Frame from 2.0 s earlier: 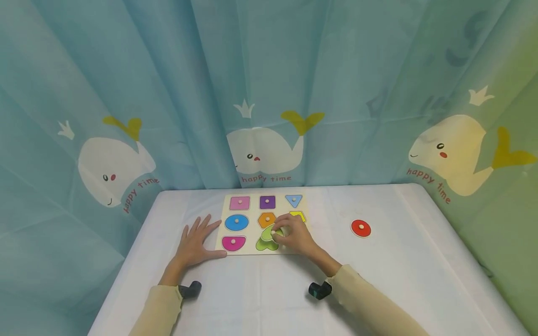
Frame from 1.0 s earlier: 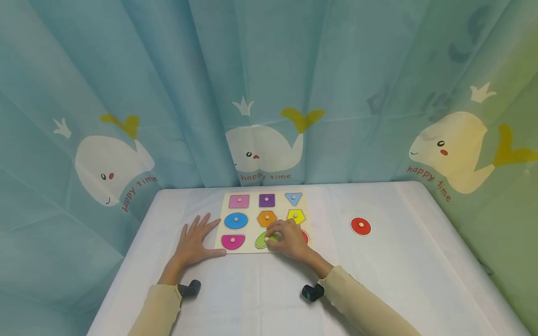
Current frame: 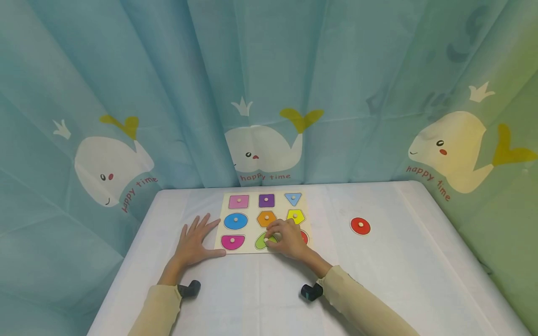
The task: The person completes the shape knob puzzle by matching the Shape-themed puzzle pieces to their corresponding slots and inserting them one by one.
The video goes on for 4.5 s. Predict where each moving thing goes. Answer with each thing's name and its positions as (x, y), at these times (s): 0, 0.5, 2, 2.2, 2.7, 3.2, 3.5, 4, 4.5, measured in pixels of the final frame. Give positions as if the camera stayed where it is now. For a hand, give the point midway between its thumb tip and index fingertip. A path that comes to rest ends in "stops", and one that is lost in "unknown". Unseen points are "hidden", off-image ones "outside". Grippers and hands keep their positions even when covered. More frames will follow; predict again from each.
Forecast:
right hand: (264, 242) (265, 242) (300, 223) (307, 220) (325, 216) (349, 213) (358, 215) (361, 223) (362, 226)

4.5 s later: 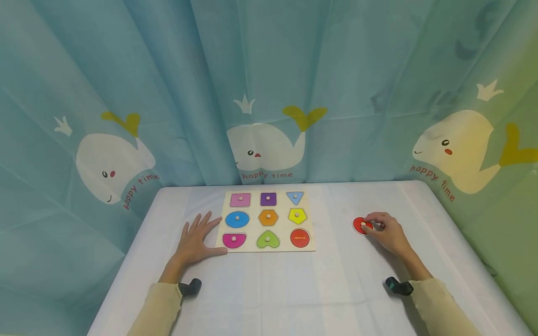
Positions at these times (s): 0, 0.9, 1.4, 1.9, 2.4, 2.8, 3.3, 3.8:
red circle puzzle piece: (363, 225) (363, 225) (363, 226) (362, 224) (355, 217) (341, 210) (327, 213) (315, 221)
right hand: (364, 225) (365, 226) (364, 226) (364, 224) (356, 215) (342, 209) (327, 213) (315, 221)

